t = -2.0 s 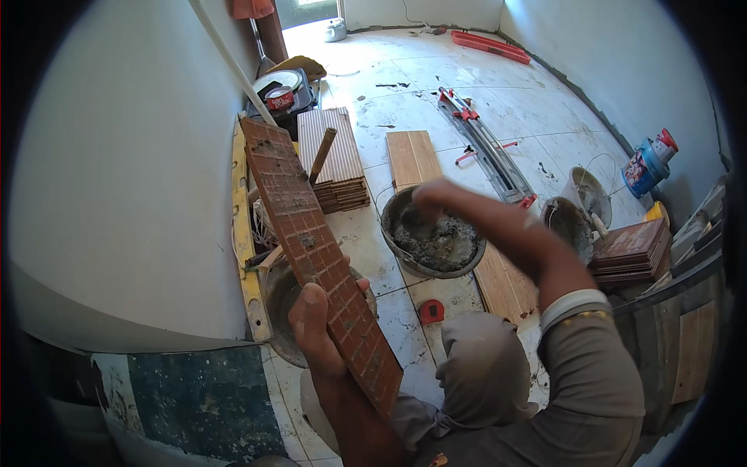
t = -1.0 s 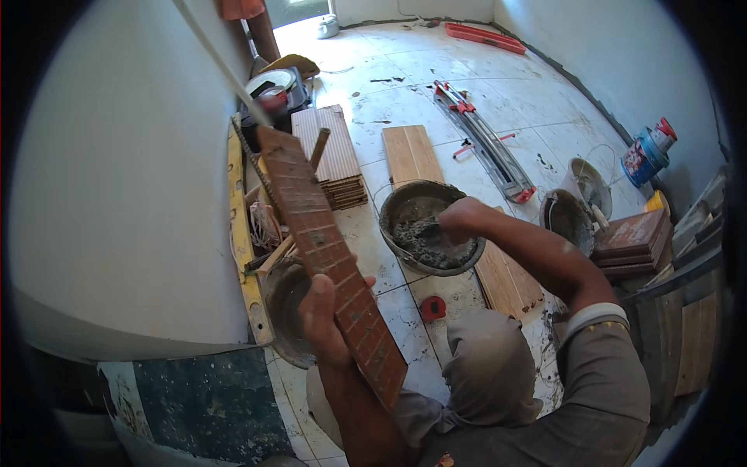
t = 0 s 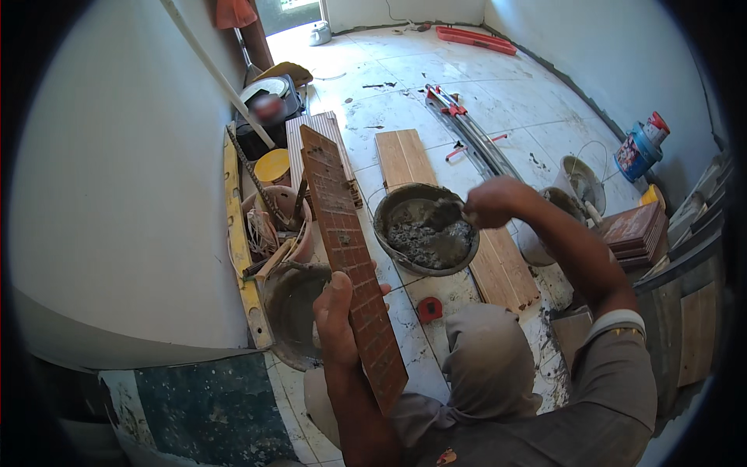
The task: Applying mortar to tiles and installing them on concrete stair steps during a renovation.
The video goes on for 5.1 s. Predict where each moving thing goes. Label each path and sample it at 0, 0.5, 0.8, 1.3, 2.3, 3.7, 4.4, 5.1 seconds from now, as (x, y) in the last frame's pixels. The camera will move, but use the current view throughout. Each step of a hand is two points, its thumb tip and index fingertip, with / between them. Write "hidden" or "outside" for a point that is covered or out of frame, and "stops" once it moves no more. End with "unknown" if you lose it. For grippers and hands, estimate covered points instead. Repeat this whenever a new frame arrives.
long brown ceramic tile: (349, 259) (339, 262) (338, 259) (353, 265) (407, 288) (420, 256) (413, 241) (395, 222)
trowel with yellowish wooden handle: (449, 214) (445, 230) (432, 228) (446, 237) (467, 240) (479, 220) (464, 215) (481, 263)
left hand: (329, 270)/(364, 262) (312, 273)/(352, 259) (308, 270)/(345, 254) (312, 265)/(362, 244) (369, 279)/(417, 266) (386, 246)/(428, 243) (379, 216)/(416, 213) (360, 203)/(401, 194)
right hand: (477, 224)/(479, 220) (473, 234)/(473, 227) (454, 238)/(456, 230) (468, 255)/(465, 250) (477, 268)/(474, 245) (492, 279)/(492, 247) (473, 266)/(473, 235) (496, 304)/(492, 275)

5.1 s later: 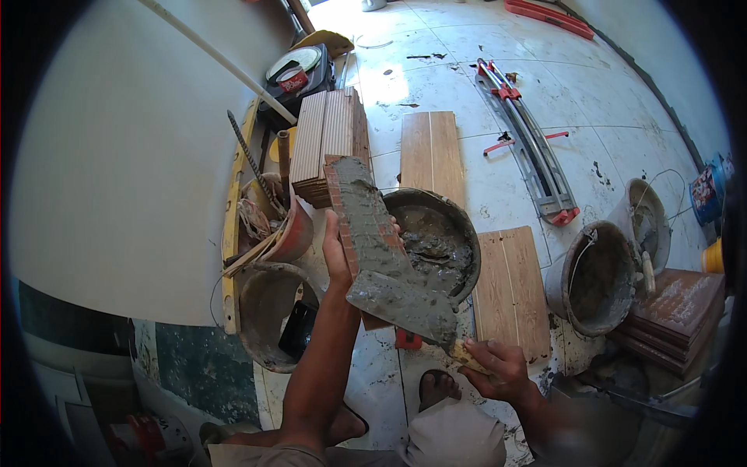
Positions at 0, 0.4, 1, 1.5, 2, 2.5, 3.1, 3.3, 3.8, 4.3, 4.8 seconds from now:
long brown ceramic tile: (368, 239) (359, 239) (376, 287) (373, 292) (376, 268) (356, 204) (317, 215) (321, 204) (330, 184) (388, 213) (477, 260)
trowel with yellowish wooden handle: (441, 329) (479, 261) (432, 206) (433, 250) (430, 302) (469, 304) (421, 262) (426, 269) (422, 278) stops
left hand: (330, 211)/(381, 206) (318, 206)/(374, 205) (339, 257)/(400, 260) (328, 265)/(397, 268) (336, 235)/(385, 235) (325, 176)/(369, 188) (275, 173)/(339, 182) (273, 174)/(344, 175) (295, 154)/(374, 159) (486, 220)/(535, 231) (438, 209)/(508, 209)
right hand: (464, 370)/(465, 340) (481, 344)/(488, 303) (440, 267)/(451, 230) (444, 307)/(450, 270) (450, 354)/(454, 316) (472, 372)/(483, 335) (429, 303)/(434, 292) (430, 323)/(446, 299) (494, 363)/(515, 340) (534, 354)/(545, 329) (639, 281)/(647, 273)

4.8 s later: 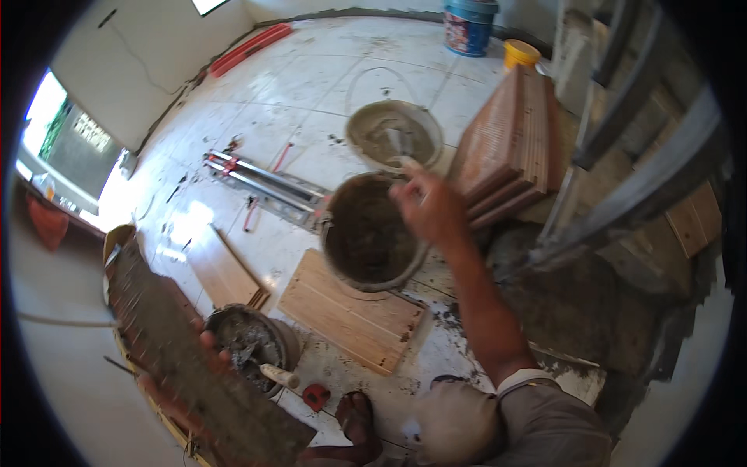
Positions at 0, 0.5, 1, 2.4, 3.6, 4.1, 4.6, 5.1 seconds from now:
long brown ceramic tile: (193, 368) (226, 313) (235, 311) (322, 275) (312, 285) (319, 286) (292, 285) (321, 284)
trowel with pale cement-coated handle: (400, 156) (407, 147) (423, 157) (402, 244) (400, 226) (373, 252) (401, 227) (413, 225)
left hand: (143, 372)/(188, 322) (191, 326)/(226, 283) (194, 321)/(226, 277) (293, 273)/(318, 249) (276, 284)/(308, 260) (283, 280)/(318, 257) (260, 292)/(292, 263) (288, 283)/(325, 260)
right hand: (397, 197)/(407, 178) (419, 158)/(425, 151) (445, 183)/(452, 173) (408, 248)/(429, 243) (406, 238)/(421, 235) (379, 266)/(393, 263) (421, 255)/(419, 240) (431, 248)/(436, 231)

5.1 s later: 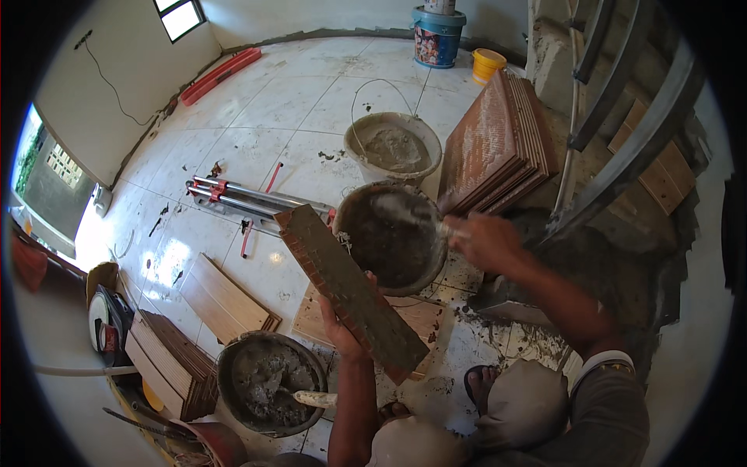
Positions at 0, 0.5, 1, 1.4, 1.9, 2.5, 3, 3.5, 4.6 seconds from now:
long brown ceramic tile: (350, 294) (352, 292) (352, 294) (351, 295) (343, 301) (359, 309) (387, 305) (393, 304) (384, 309)
trowel with pale cement-coated handle: (432, 223) (421, 137) (416, 153) (415, 151) (426, 188) (546, 306) (572, 297) (559, 309) (590, 297)
left hand: (315, 299)/(350, 270) (323, 302)/(356, 273) (322, 304)/(355, 276) (318, 303)/(352, 274) (304, 313)/(344, 277) (317, 315)/(359, 282) (348, 305)/(387, 279) (354, 303)/(393, 280) (355, 300)/(385, 281)
right hand: (454, 242)/(453, 226) (423, 145)/(437, 146) (417, 148)/(422, 163) (419, 148)/(421, 165) (452, 191)/(446, 207) (586, 312)/(569, 317) (598, 316)/(587, 312) (588, 316)/(576, 317) (610, 323)/(605, 308)

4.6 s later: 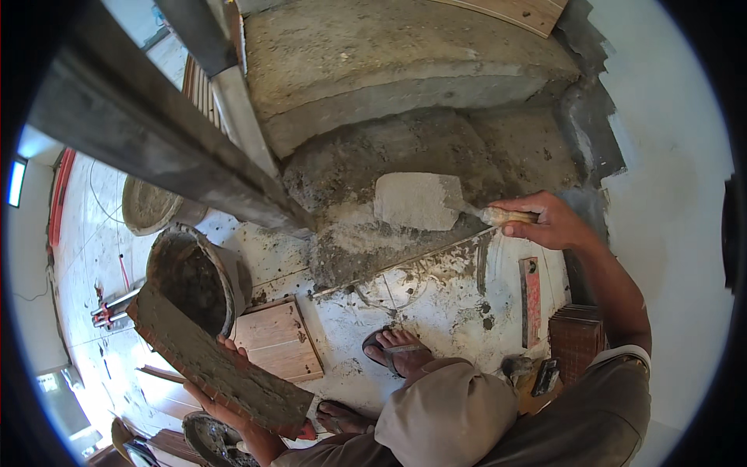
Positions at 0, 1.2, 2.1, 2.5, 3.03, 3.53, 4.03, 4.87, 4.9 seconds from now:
trowel with pale cement-coated handle: (458, 207) (440, 225) (474, 219) (418, 235) (507, 173) (533, 190) (502, 191) (528, 209) (531, 207)
right hand: (505, 234)/(493, 209) (485, 248)/(472, 219) (507, 246)/(500, 216) (467, 253)/(454, 225) (527, 224)/(532, 190) (548, 243)/(558, 215) (521, 244)/(526, 216) (542, 251)/(545, 228) (543, 251)/(547, 229)

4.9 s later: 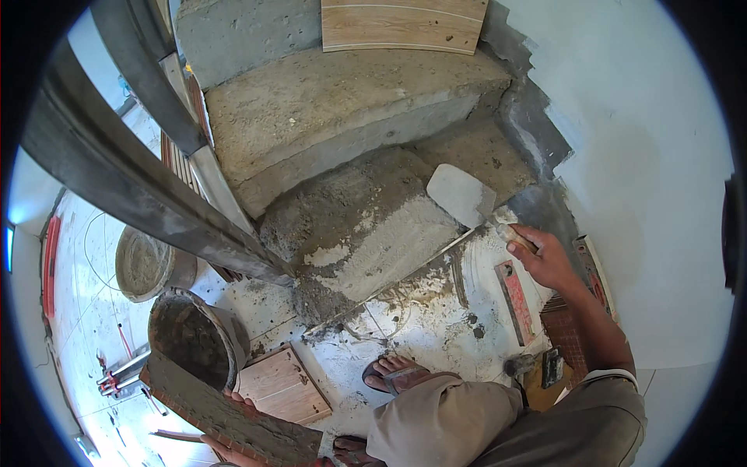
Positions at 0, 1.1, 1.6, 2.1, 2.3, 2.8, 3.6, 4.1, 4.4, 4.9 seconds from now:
long brown ceramic tile: (228, 417) (227, 426) (224, 430) (227, 425) (227, 423) (222, 428) (198, 454) outside (169, 438) (216, 460)
trowel with pale cement-coated handle: (486, 215) (375, 319) (383, 281) (400, 307) (439, 272) (411, 279) (276, 315) (216, 341) (216, 341) hidden
left hand: (200, 437)/(215, 397) (202, 447)/(208, 406) (202, 451)/(207, 411) (202, 445)/(208, 405) (203, 444)/(211, 404) (200, 454)/(204, 410) outside/(188, 440) outside/(173, 449) (164, 462)/(145, 417) outside/(131, 413)
right hand: (506, 250)/(507, 230) (416, 337)/(410, 341) (425, 289)/(424, 293) (436, 328)/(435, 316) (464, 303)/(464, 289) (448, 304)/(445, 295) (322, 347)/(294, 322) (238, 404)/(207, 394) (324, 408)/(284, 408) (358, 366)/(366, 368)

